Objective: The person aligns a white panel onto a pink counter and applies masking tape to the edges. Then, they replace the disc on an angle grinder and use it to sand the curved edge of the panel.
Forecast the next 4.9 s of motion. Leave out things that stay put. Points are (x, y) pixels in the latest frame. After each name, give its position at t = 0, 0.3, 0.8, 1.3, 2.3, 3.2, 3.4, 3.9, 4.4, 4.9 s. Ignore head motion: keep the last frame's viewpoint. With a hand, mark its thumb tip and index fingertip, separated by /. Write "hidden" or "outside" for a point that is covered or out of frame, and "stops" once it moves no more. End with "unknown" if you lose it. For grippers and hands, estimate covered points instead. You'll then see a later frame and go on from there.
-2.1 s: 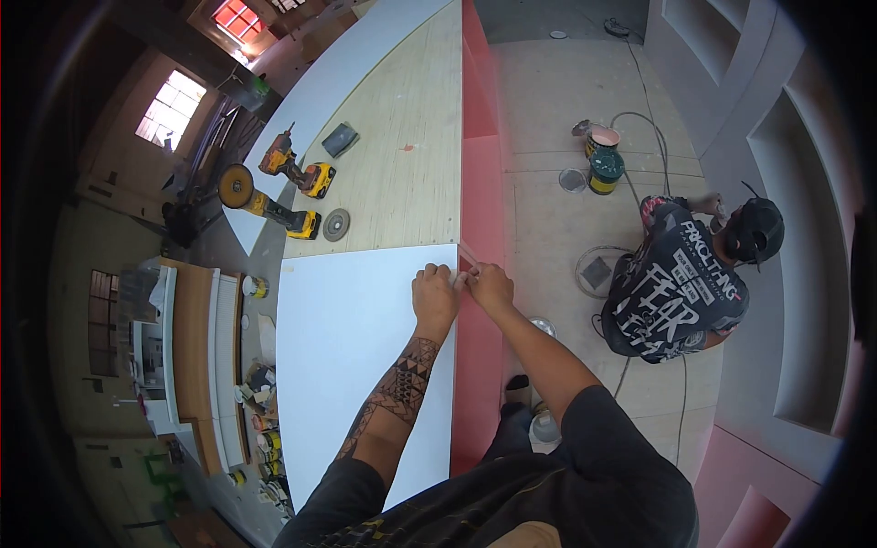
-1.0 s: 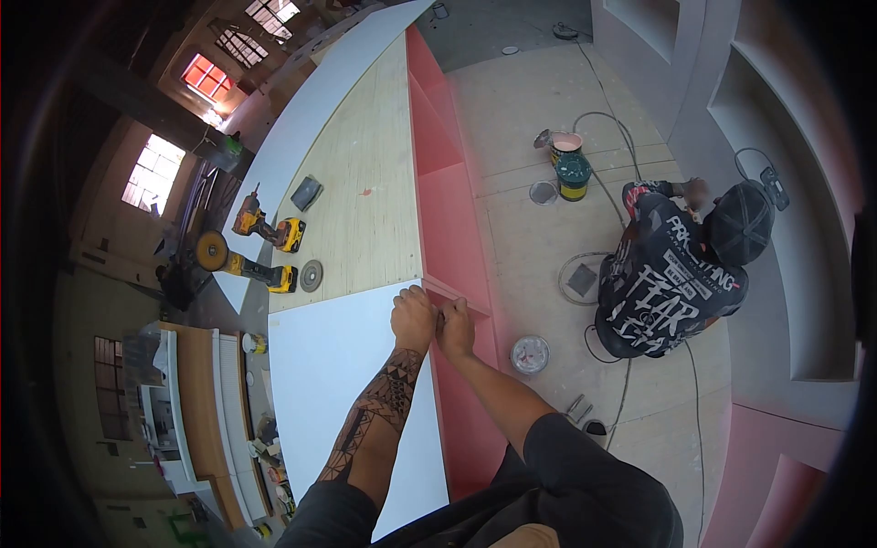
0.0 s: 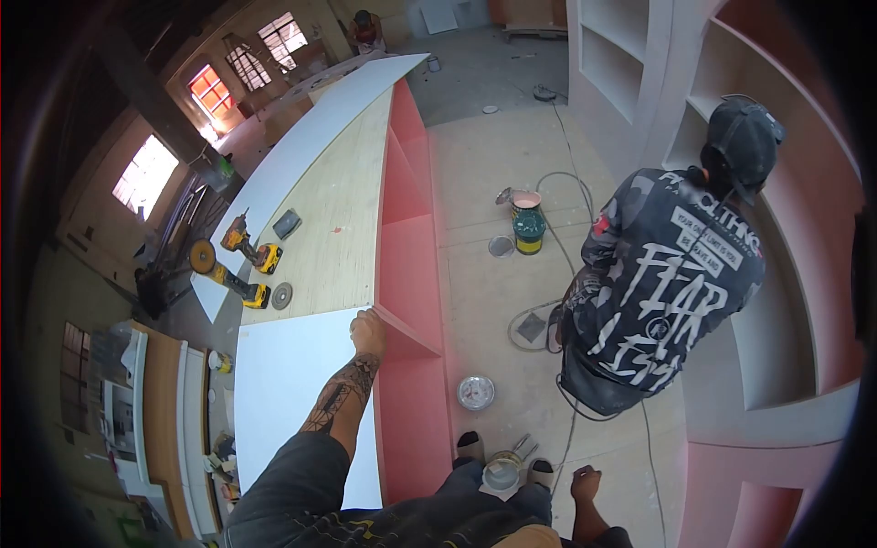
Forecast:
masking tape roll: (535, 468) (569, 492) (609, 442) (570, 385) (98, 369) outside outside outside stops
left hand: (374, 330)/(366, 324) (390, 345)/(365, 329) (394, 365)/(368, 343) (379, 360)/(355, 349) outside outside outside outside outside unknown
right hand: (578, 470)/(580, 472) (571, 474)/(572, 475) (604, 497)/(605, 498) (595, 495)/(596, 494) (582, 479)/(585, 468) outside outside outside outside outside

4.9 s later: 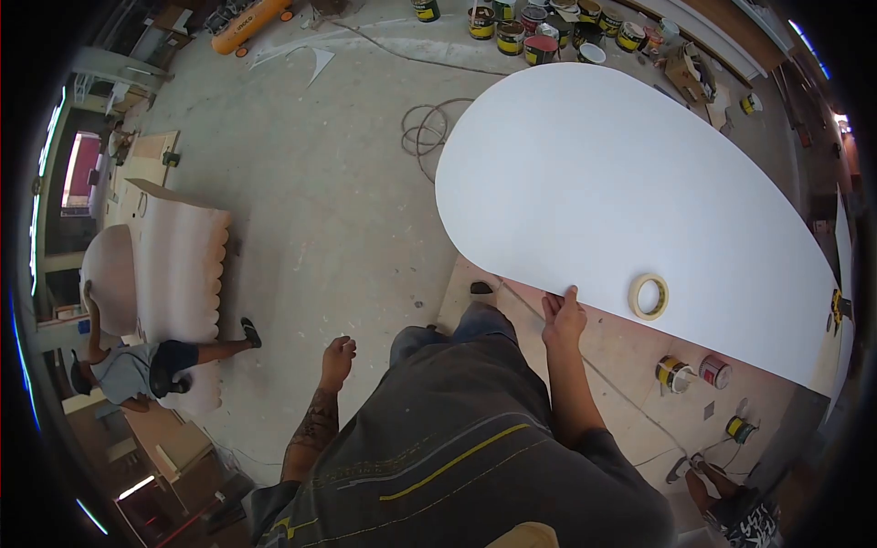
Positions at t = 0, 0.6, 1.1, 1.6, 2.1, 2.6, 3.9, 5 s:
white panel with rounded end: (637, 199) (637, 199) (637, 199) (637, 199) (644, 191) (676, 175) (685, 192) (689, 320)
left hand: (354, 342)/(353, 340) (316, 263)/(320, 259) (289, 286)/(288, 282) (358, 135)/(360, 135) (555, 68)/(562, 61) (610, 96)/(624, 100) (623, 98)/(650, 105) (708, 99)/(703, 108)
right hand: (573, 286)/(560, 291) (581, 289)/(582, 296) (574, 286)/(589, 296) (565, 300)/(581, 308) (564, 310)/(578, 322) (561, 161)/(571, 196) (476, 205)/(431, 229) (651, 126)/(647, 134)

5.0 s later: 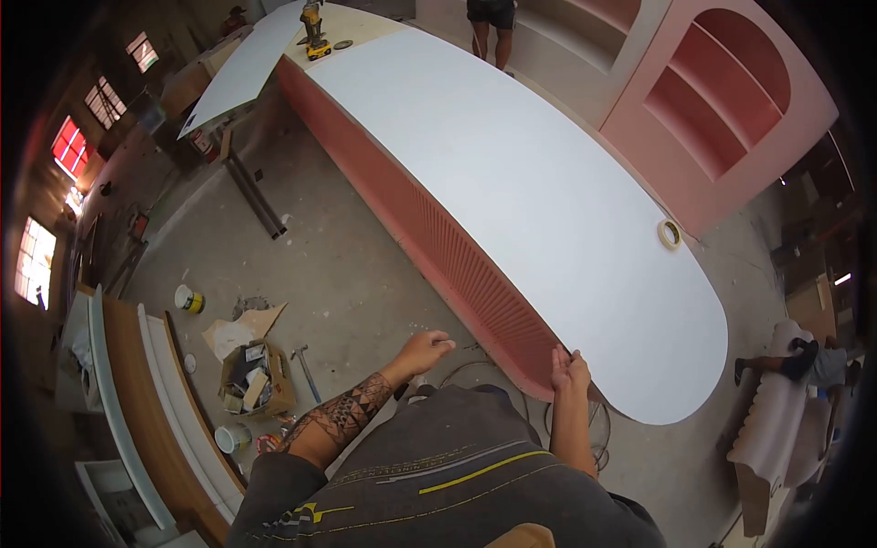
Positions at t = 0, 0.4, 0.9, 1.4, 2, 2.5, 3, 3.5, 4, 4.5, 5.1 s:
yellow cordless angle grinder: (314, 30) (314, 30) (314, 30) (314, 30) (313, 29) (315, 23) (355, 41) (355, 63) (314, 64) (302, 76) (281, 55)
orange sanding disc: hidden hidden outside outside outside outside (365, 4) (373, 12) (308, 15) (288, 30) (275, 11)
left hand: (454, 347)/(450, 342) (404, 328)/(405, 329) (387, 258)/(389, 264) (347, 166)/(346, 169) (322, 37)/(304, 34) (318, 27)/(313, 23) (345, 59)/(343, 53) (328, 64)/(342, 76) (301, 63)/(317, 75) (292, 74)/(319, 76) (274, 20)/(302, 14)
right hand: (577, 350)/(569, 348) (578, 358)/(577, 355) (589, 380)/(581, 380) (489, 274)/(483, 284) (374, 217)/(374, 233) (341, 106)/(352, 116) (333, 38)/(359, 42) (360, 61)/(370, 62) (307, 68)/(333, 57) (292, 91)/(322, 74) (282, 62)/(307, 49)

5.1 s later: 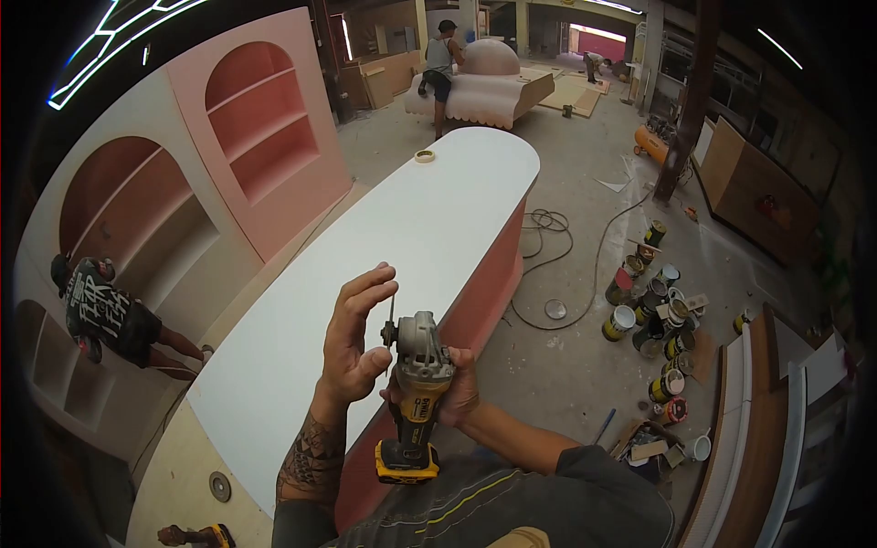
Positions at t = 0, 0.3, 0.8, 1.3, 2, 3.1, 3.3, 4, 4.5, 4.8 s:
yellow cordless angle grinder: (417, 397) (400, 411) (404, 448) (402, 447) (417, 419) (405, 438) (405, 437) (404, 437) (419, 429) (414, 434)
orange sanding disc: (391, 323) (371, 359) (370, 438) (370, 421) (404, 358) (396, 364) (397, 361) (399, 360) (411, 367) (373, 371)
small metal lock nut: (386, 333) hidden hidden hidden (401, 349) (391, 357) (390, 360) (393, 357) (384, 360) (342, 357)
left hand: (386, 362)/(388, 288) (359, 357)/(373, 331) (352, 426)/(346, 393) (359, 355)/(347, 368) (361, 340)/(382, 347) (399, 351)/(383, 358) (394, 366)/(388, 360) (402, 361)/(392, 355) (368, 349)/(388, 358) (323, 355)/(347, 361)
right hand: (462, 345)/(396, 354) (429, 362)/(370, 375) (408, 390)/(354, 415) (418, 379)/(366, 401) (467, 357)/(399, 375) (459, 366)/(393, 378) (461, 364)/(396, 374) (456, 367)/(395, 374) (454, 371)/(399, 389) (447, 372)/(394, 397)

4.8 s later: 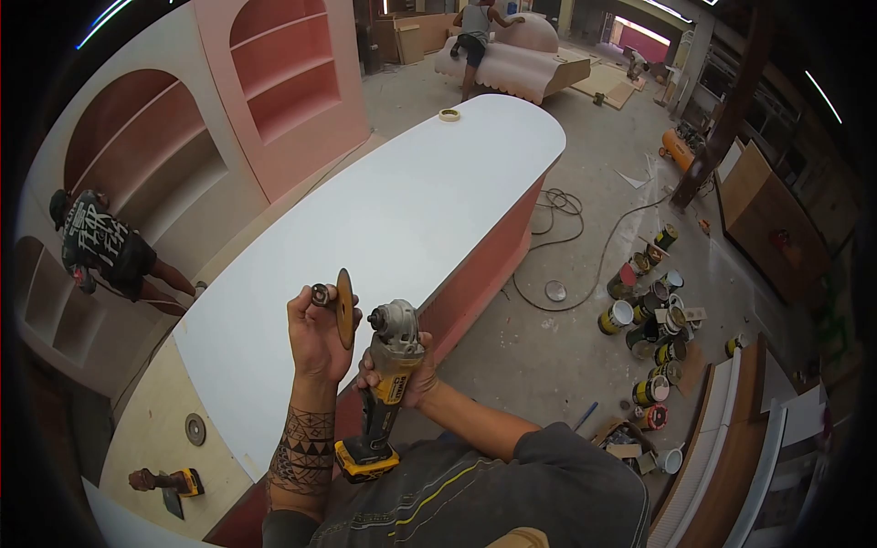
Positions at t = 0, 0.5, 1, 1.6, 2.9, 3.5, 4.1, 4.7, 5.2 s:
yellow cordless angle grinder: (384, 390) (400, 389) (404, 389) (422, 386) (612, 266) (615, 222) (652, 199) (672, 187) (666, 168)
orange sanding disc: (345, 308) (221, 453) (212, 459) (212, 459) hidden hidden hidden hidden hidden
grey flap disc: (195, 429) (195, 429) (195, 429) (195, 429) (655, 232) (657, 220) (673, 194) (689, 187) (687, 174)
small metal lock nut: (321, 295) hidden hidden hidden hidden (626, 160) (686, 170) (701, 170) (693, 152)
left hand: (301, 289)/(324, 299) (211, 444)/(225, 448) (190, 453)/(193, 453) (167, 403)/(174, 414) (660, 214)/(652, 215) (629, 163)/(632, 161) (686, 171)/(684, 167) (698, 168)/(703, 169) (691, 152)/(696, 153)
right hand: (432, 329)/(371, 347) (431, 338)/(402, 344) (461, 332)/(411, 341) (505, 360)/(440, 351) (650, 252)/(632, 228) (658, 226)/(639, 212) (679, 202)/(666, 191) (694, 192)/(683, 182) (689, 176)/(677, 165)

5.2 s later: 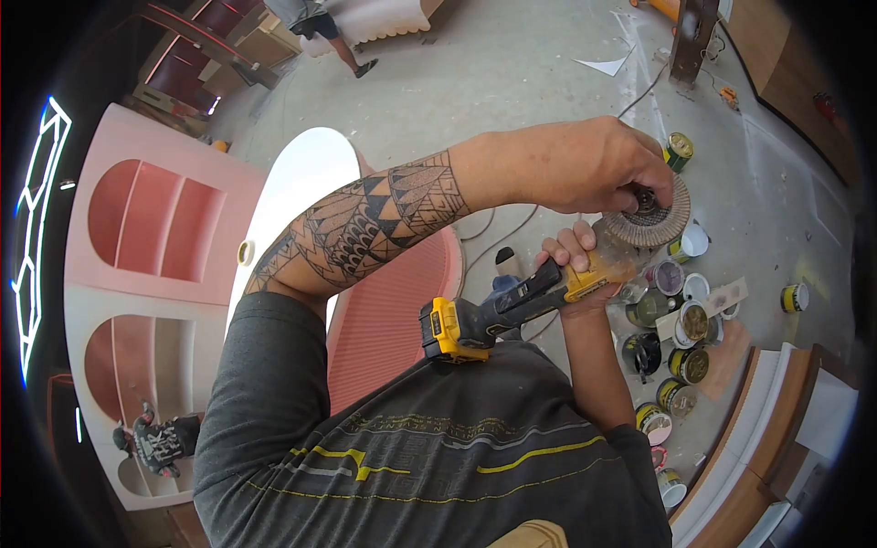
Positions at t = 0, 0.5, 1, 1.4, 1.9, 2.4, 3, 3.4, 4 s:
yellow cordless angle grinder: (534, 295) (490, 115) (459, 58) (460, 29) (446, 35) (423, 74) (384, 92) (346, 108) (442, 227)
grey flap disc: (650, 210) (574, 57) (499, 3) outside outside (378, 16) (327, 76) (293, 120) (399, 298)
small metal lock nut: (644, 203) (540, 34) outside outside outside hidden hidden hidden hidden
left hand: (632, 208)/(657, 200) (541, 36)/(553, 29) outside outside outside (375, 0)/(356, 7) (331, 54)/(300, 61) (373, 92)/(345, 123) (432, 204)/(434, 237)
right hand: (626, 283)/(590, 242) (554, 84)/(529, 84) (503, 19)/(475, 27) outside/(459, 10) (457, 2)/(428, 20) (406, 20)/(378, 44) (364, 47)/(344, 77) (318, 97)/(320, 115) (341, 247)/(330, 266)

